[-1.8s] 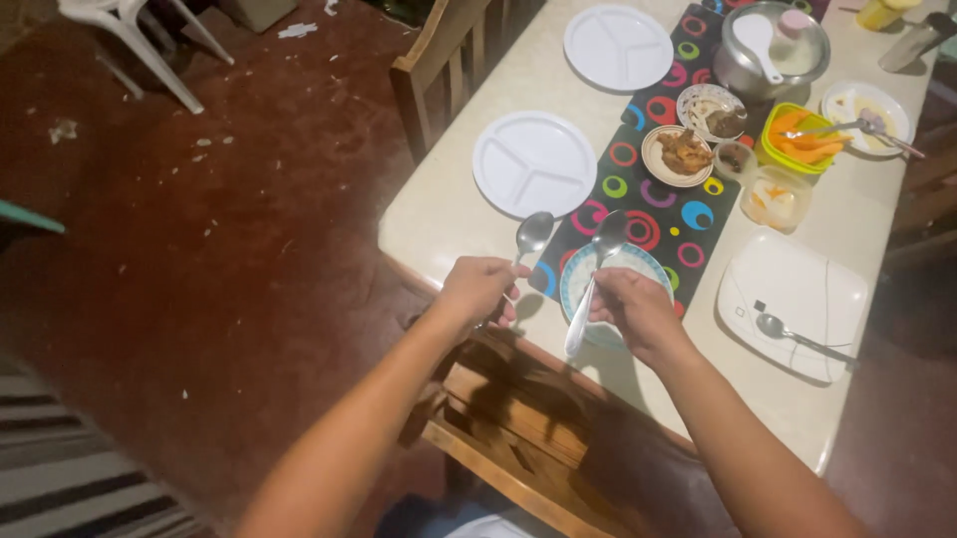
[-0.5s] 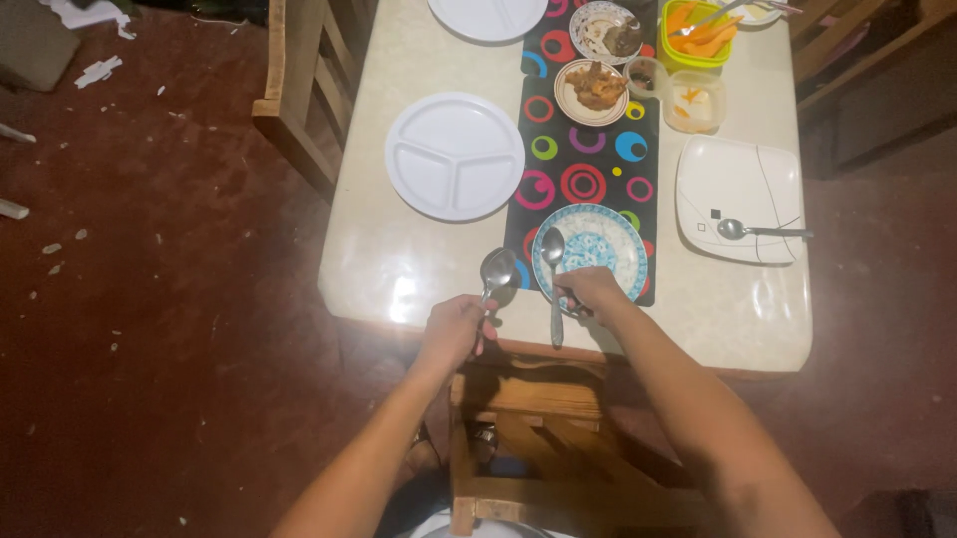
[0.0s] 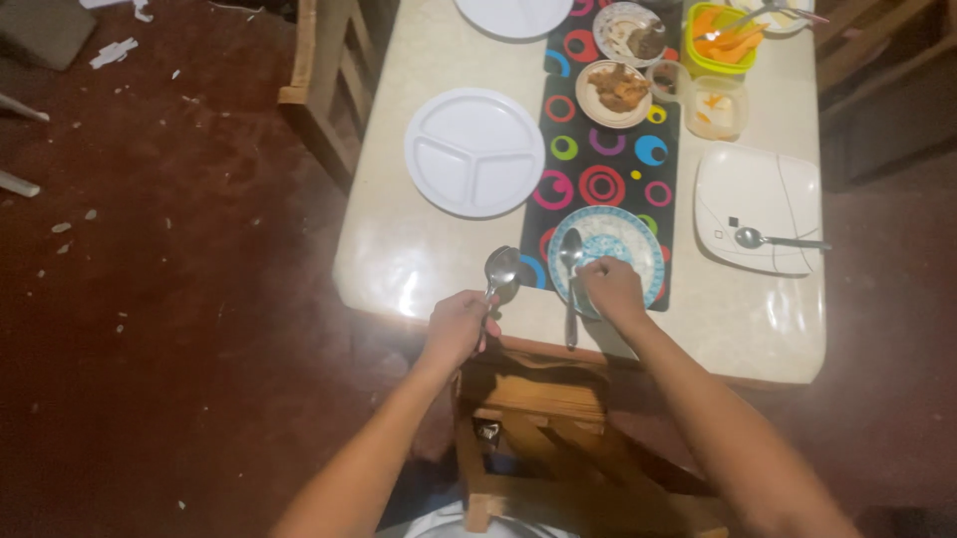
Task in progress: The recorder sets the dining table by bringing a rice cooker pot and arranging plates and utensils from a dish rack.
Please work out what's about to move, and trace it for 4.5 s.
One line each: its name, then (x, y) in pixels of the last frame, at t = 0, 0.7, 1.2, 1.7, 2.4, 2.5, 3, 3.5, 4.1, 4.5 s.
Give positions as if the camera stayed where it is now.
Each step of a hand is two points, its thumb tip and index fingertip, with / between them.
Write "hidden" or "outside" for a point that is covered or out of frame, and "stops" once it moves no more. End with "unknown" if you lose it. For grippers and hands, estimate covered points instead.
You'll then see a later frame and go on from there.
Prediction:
metal spoon: (571, 284) (487, 73) stops
metal spoon: (495, 288) (440, 290) (368, 277) (410, 214) (453, 147) (452, 143) (430, 142) (436, 158) (460, 173) (460, 173)
metal spoon: (495, 288) (445, 282) (361, 267) (357, 169) (437, 70) (434, 64) (396, 45) (399, 51) (407, 63) (429, 125)
left hand: (490, 300)/(499, 307) (450, 311)/(451, 300) (368, 290)/(374, 287) (341, 180)/(349, 185) (433, 69)/(437, 75) (428, 65)/(431, 72) (389, 48)/(390, 55) (396, 40)/(390, 51) (398, 55)/(391, 53) (397, 127)/(397, 125)
right hand: (578, 268)/(587, 273) (458, 299)/(454, 303) (399, 272)/(397, 277) (439, 219)/(436, 220) (473, 164)/(466, 172) (472, 161)/(462, 169) (446, 163)/(435, 175) (455, 175)/(453, 186) (435, 141)/(436, 155) (455, 143)/(450, 152)

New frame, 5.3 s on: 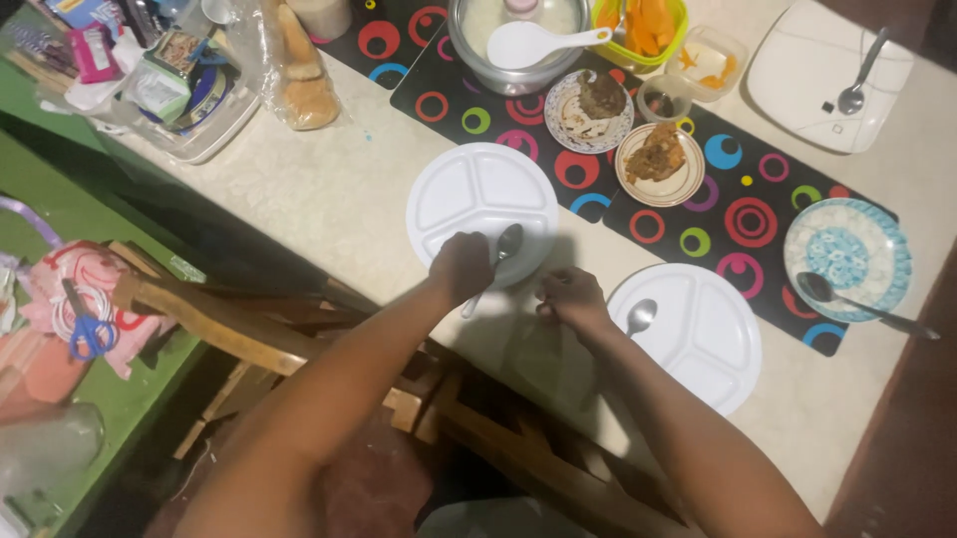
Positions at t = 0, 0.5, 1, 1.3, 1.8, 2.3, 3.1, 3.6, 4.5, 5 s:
metal spoon: (495, 266) (481, 228) (481, 228) (481, 228) (481, 228) (481, 228) (481, 228) (481, 228) hidden hidden
left hand: (485, 259)/(478, 264) (551, 315)/(536, 308) (561, 413)/(557, 384) (552, 520)/(563, 489) outside outside outside outside outside outside
right hand: (546, 279)/(542, 281) (589, 292)/(575, 282) (586, 355)/(568, 340) (601, 440)/(581, 415) outside outside outside outside outside outside

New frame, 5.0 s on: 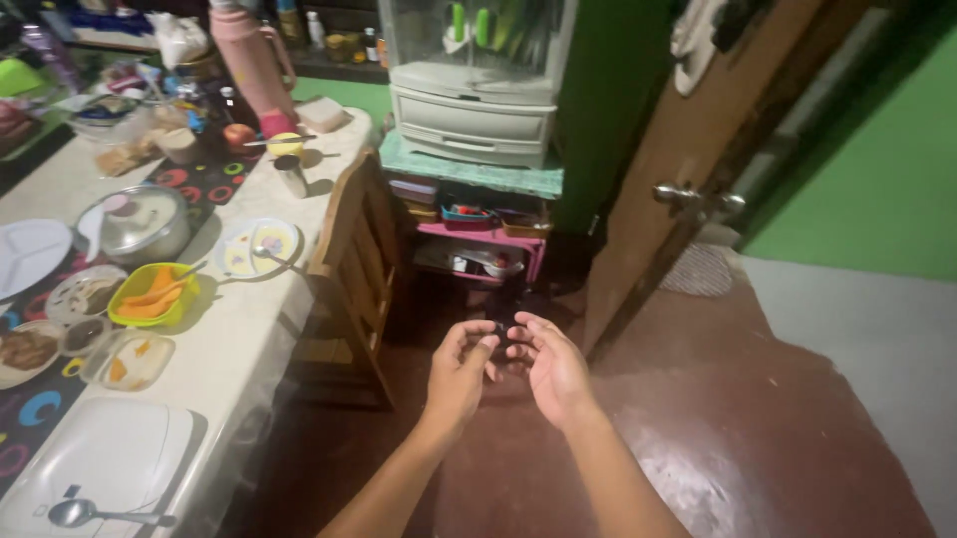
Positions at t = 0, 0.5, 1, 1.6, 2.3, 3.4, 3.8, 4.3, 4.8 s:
gray plastic dish cabinet drawer: (471, 120) (471, 120) (471, 120) (471, 120) (478, 92) stops
left hand: (492, 338)/(492, 328) (498, 219)/(500, 215) (518, 135)/(519, 134) (493, 109)/(493, 106) (466, 88)/(469, 98) (460, 87)/(473, 102) stops
right hand: (538, 325)/(522, 319) (530, 211)/(517, 208) (541, 143)/(536, 141) (517, 115)/(515, 117) (498, 76)/(501, 60) (496, 78)/(501, 50) (499, 74)/(501, 50) (498, 68)/(505, 53) (498, 73)/(502, 62)

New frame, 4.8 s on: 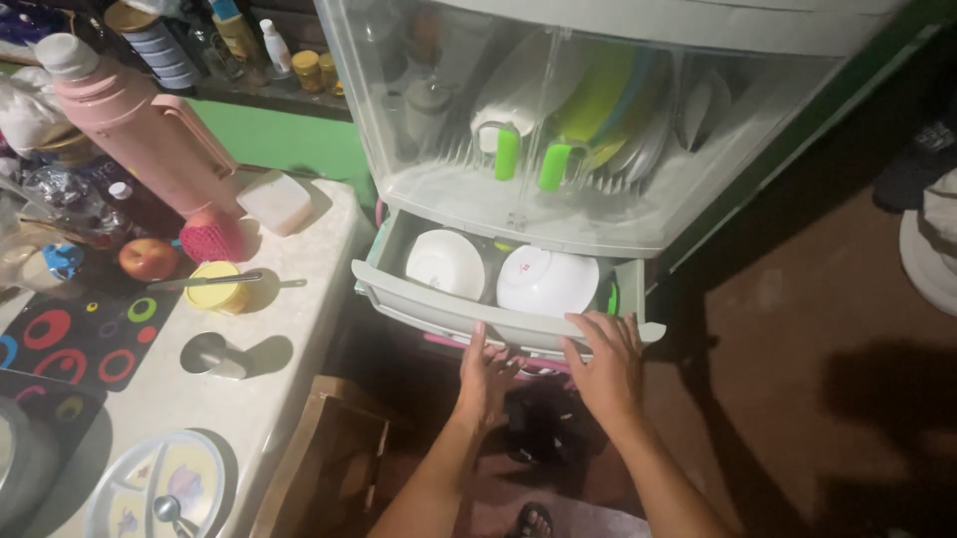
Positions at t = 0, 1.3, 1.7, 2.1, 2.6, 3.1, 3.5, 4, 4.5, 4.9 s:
gray plastic dish cabinet drawer: (505, 306) (449, 332) (467, 334) (490, 345) (500, 338) (495, 341) (497, 340) (485, 343) (476, 339) (489, 335)
large white bowl: (547, 282) (547, 282) (547, 282) (508, 320) (508, 314) (508, 310) (517, 308) (592, 286) (647, 383) (603, 452)
left hand: (474, 329)/(499, 341) (435, 364)/(462, 369) (445, 366)/(461, 375) (458, 372)/(468, 377) (466, 365)/(477, 373) (461, 366)/(477, 380) (465, 366)/(484, 381) (455, 361)/(482, 380) (452, 358)/(478, 372) (465, 361)/(488, 374)
right hand: (562, 340)/(572, 315) (547, 335)/(540, 309) (560, 334)/(496, 320) (559, 338)/(491, 322) (558, 323)/(489, 301) (535, 302)/(490, 290) (564, 310)/(516, 289) (647, 296)/(635, 239) (698, 392)/(681, 372) (682, 423)/(626, 419)

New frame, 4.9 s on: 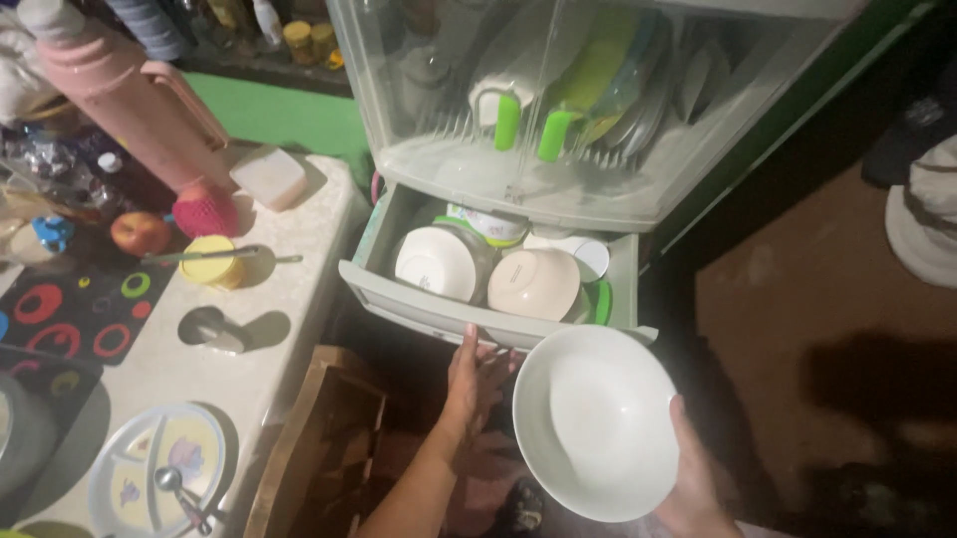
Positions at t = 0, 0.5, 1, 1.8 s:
gray plastic dish cabinet drawer: (493, 308) (502, 307) (499, 302) (508, 287)
large white bowl: (598, 423) (601, 421) (601, 423) (605, 401)
left hand: (467, 328)/(490, 344) (478, 328)/(495, 338) (475, 317)/(492, 328) (485, 305)/(498, 313)
right hand: (679, 400)/(623, 394) (687, 398)/(626, 382) (685, 396)/(632, 394) (690, 382)/(642, 373)

